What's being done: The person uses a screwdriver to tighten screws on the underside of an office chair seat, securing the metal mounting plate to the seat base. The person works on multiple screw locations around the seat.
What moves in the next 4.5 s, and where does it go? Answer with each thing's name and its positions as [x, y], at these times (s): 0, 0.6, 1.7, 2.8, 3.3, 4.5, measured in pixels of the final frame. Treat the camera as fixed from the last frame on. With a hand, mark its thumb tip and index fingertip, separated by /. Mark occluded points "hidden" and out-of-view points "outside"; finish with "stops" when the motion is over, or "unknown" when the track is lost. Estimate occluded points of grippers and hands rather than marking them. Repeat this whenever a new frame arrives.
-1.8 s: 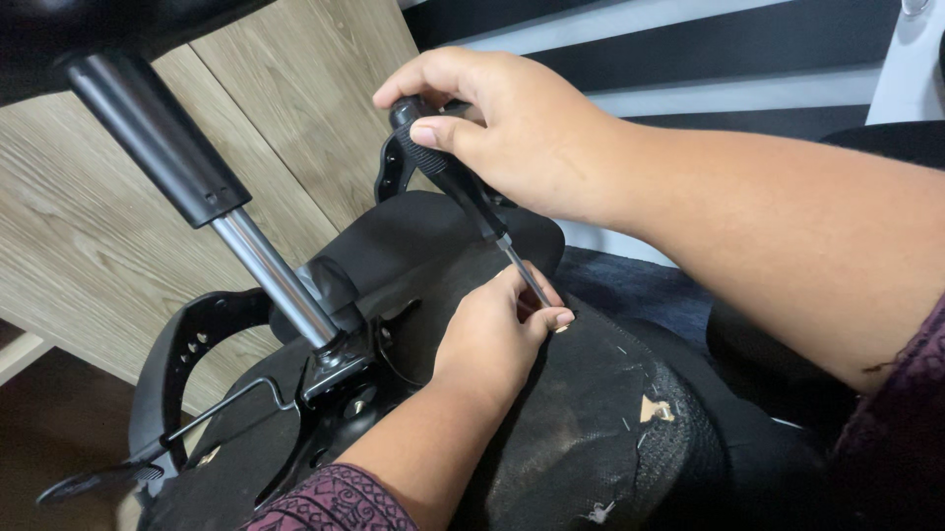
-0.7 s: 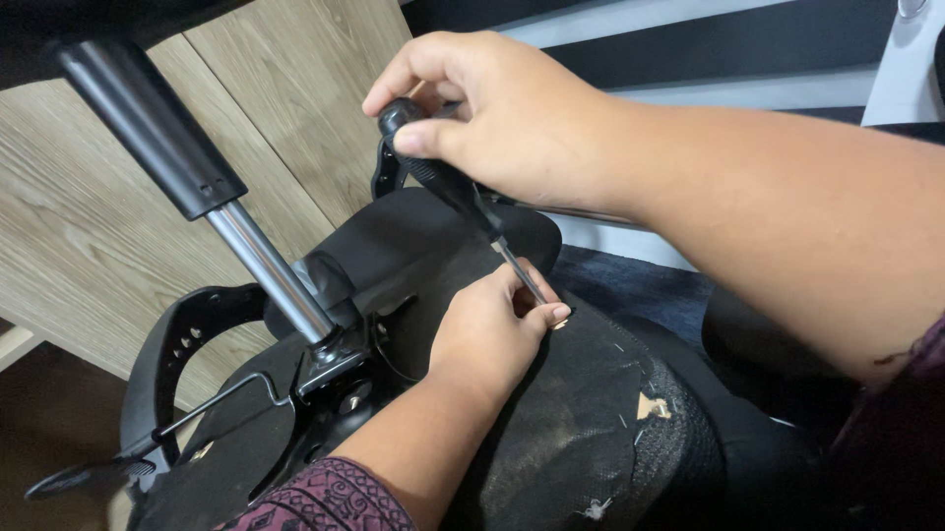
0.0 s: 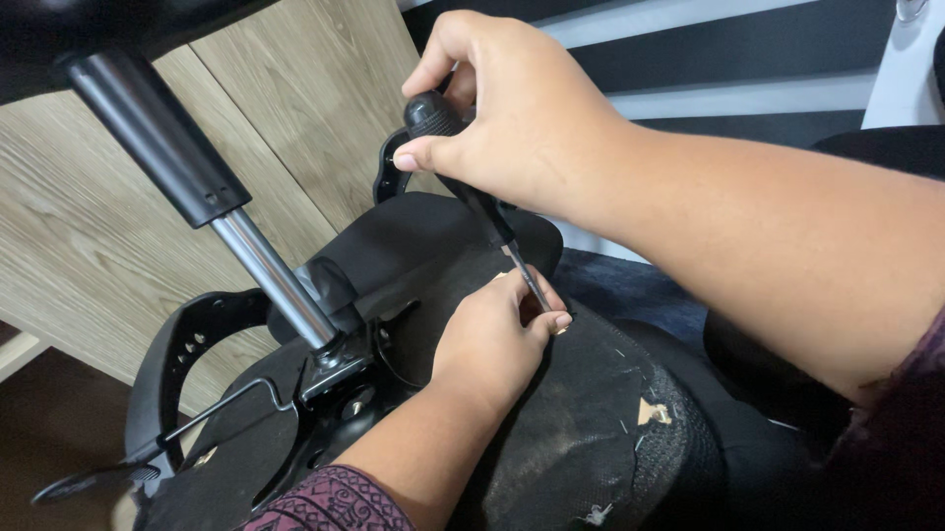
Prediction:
black-handled screwdriver: [481, 205] [487, 218] [514, 195] [508, 189] [516, 184] [533, 153]
silver screw: [558, 329] [560, 328] [550, 322] [523, 328] [521, 329] [531, 319]
left hand: [563, 321]/[548, 316] [566, 321]/[549, 315] [525, 362]/[513, 310] [410, 444]/[369, 383] [363, 452]/[339, 422] [461, 454]/[455, 435]
right hand: [403, 159]/[421, 95] [403, 170]/[428, 101] [453, 132]/[476, 44] [464, 145]/[478, 42] [474, 143]/[490, 40] [495, 123]/[514, 88]

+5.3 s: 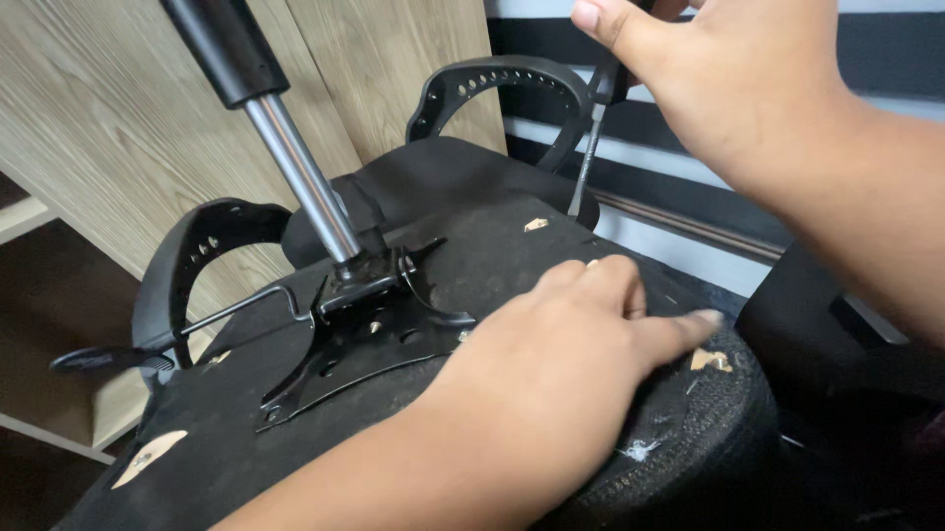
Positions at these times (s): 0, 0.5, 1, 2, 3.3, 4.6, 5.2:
black-handled screwdriver: [610, 77] [690, 13] [782, 31] [751, 55] [723, 78] [683, 86] [697, 85]
silver screw: hidden hidden [618, 351] [706, 371] stops
left hand: [637, 367]/[717, 322] [609, 389]/[707, 380] [617, 328]/[611, 313] [709, 359]/[694, 347] [705, 348]/[691, 337] [709, 339]/[705, 341] [717, 355]/[721, 336]
right hand: [609, 22]/[621, 12] outside outside outside outside outside outside

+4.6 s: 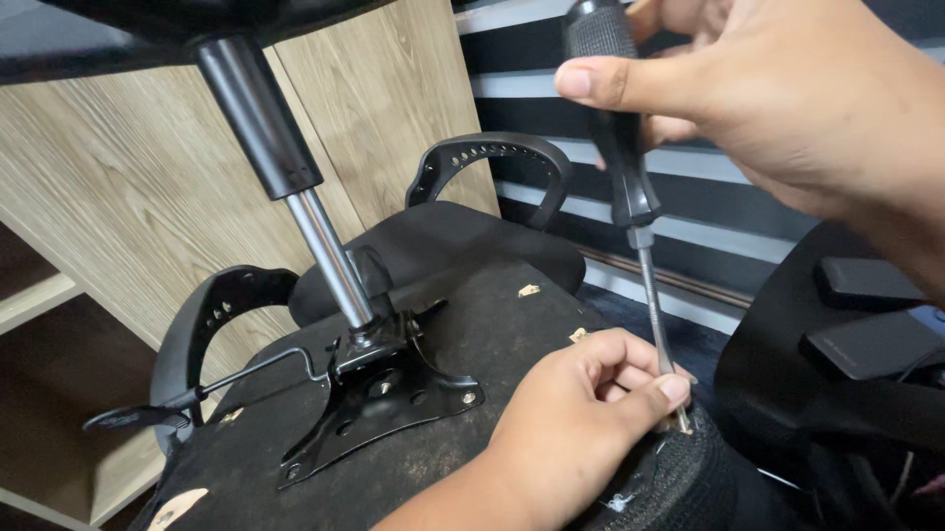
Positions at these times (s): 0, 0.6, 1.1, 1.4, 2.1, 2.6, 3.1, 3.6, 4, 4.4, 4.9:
black-handled screwdriver: [631, 180] [643, 177] [653, 177] [640, 176] [658, 178] [626, 194] [652, 194] [623, 201] [626, 203] [655, 205] [645, 205]
silver screw: [682, 419] [682, 422] [686, 423] [684, 421] [683, 420] [685, 420] [687, 392] [687, 428] [698, 432] [695, 436] [689, 441]
left hand: [679, 389]/[677, 390] [688, 404]/[691, 385] [701, 405]/[688, 399] [694, 400]/[689, 395] [690, 392]/[675, 391] [688, 390]/[680, 387] [697, 411]/[693, 389] [692, 406]/[688, 382] [715, 404]/[678, 399] [697, 407]/[681, 396] [696, 418]/[684, 409]
right hand: [590, 83]/[610, 64] [601, 19]/[612, 66] [607, 20]/[599, 53] [643, 4]/[593, 37] [642, 23]/[635, 56] outside/[558, 5] [569, 63]/[599, 23] [533, 39]/[517, 9] [561, 25]/[528, 27] [605, 31]/outside [630, 47]/[598, 16]

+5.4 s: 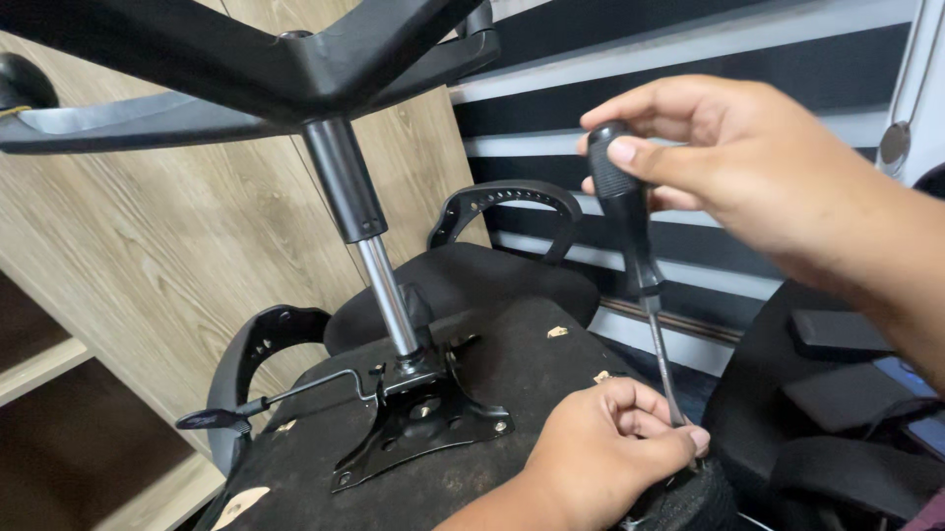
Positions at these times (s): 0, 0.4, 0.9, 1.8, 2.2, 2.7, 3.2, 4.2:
black-handled screwdriver: [642, 265] [639, 271] [646, 279] [653, 270] [647, 280] [648, 277] [662, 273] [646, 281]
left hand: [702, 441]/[677, 436] [710, 445]/[684, 443] [703, 450]/[712, 434] [696, 435]/[692, 436] [696, 424]/[685, 408] [712, 425]/[679, 411] [716, 449]/[697, 435] [701, 433]/[694, 427]
right hand: [615, 148]/[584, 132] [588, 181]/[603, 133] [596, 180]/[594, 152] [597, 154]/[603, 133] [588, 178]/[586, 134] [588, 160]/[596, 150] [608, 141]/[606, 123] [593, 151]/[602, 156]

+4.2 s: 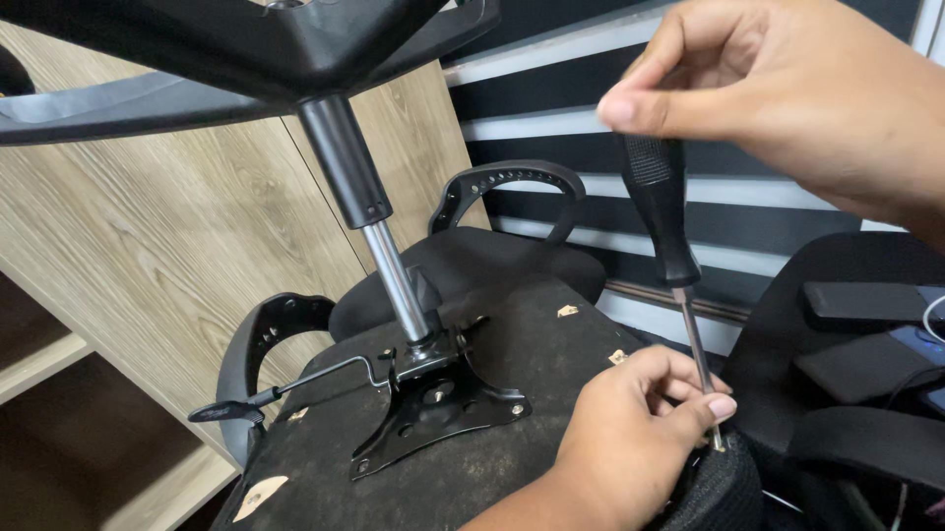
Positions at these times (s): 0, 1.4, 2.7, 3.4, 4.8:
left hand: [727, 409]/[720, 403] [725, 412]/[719, 401] [731, 409]/[728, 402] [716, 394]/[713, 397] [732, 412]/[727, 401]
right hand: [616, 112]/[624, 119] [623, 72]/[595, 108] [614, 129]/[625, 127] [617, 104]/[617, 126] [589, 159]/[596, 142]

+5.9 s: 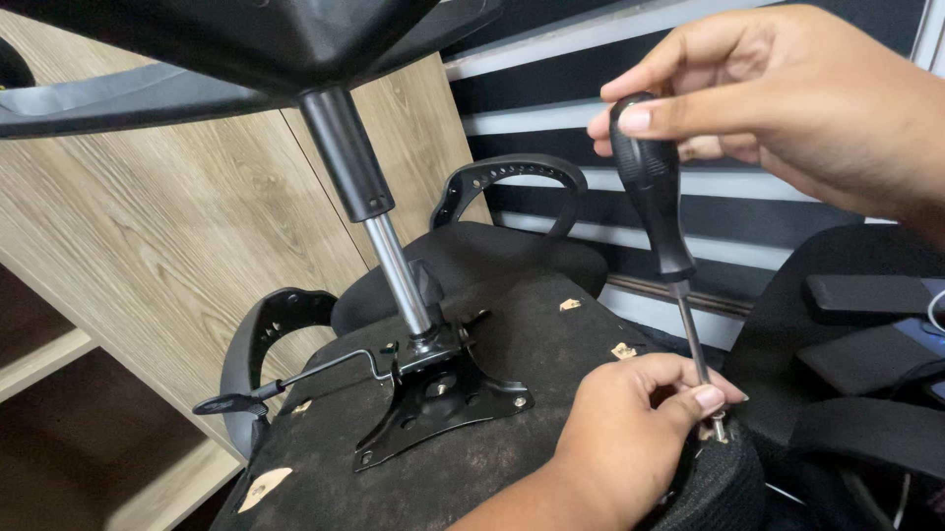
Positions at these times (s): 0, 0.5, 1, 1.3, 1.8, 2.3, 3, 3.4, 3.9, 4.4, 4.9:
left hand: [720, 395]/[737, 401] [745, 421]/[738, 409] [725, 403]/[733, 412] [740, 425]/[731, 421] [725, 401]/[737, 402] [714, 404]/[730, 417] [734, 443]/[723, 416] [720, 440]/[715, 420] [728, 408]/[717, 419] [635, 395]/[645, 377] [600, 435]/[612, 434]
right hand: [644, 111]/[617, 104] [623, 151]/[610, 125] [641, 110]/[609, 120] [612, 148]/[621, 123] [616, 137]/[613, 126] [639, 120]/[608, 125] [658, 112]/[625, 113] [648, 118]/[619, 113] [650, 105]/[616, 120] [664, 108]/[617, 112] [669, 102]/[628, 114]

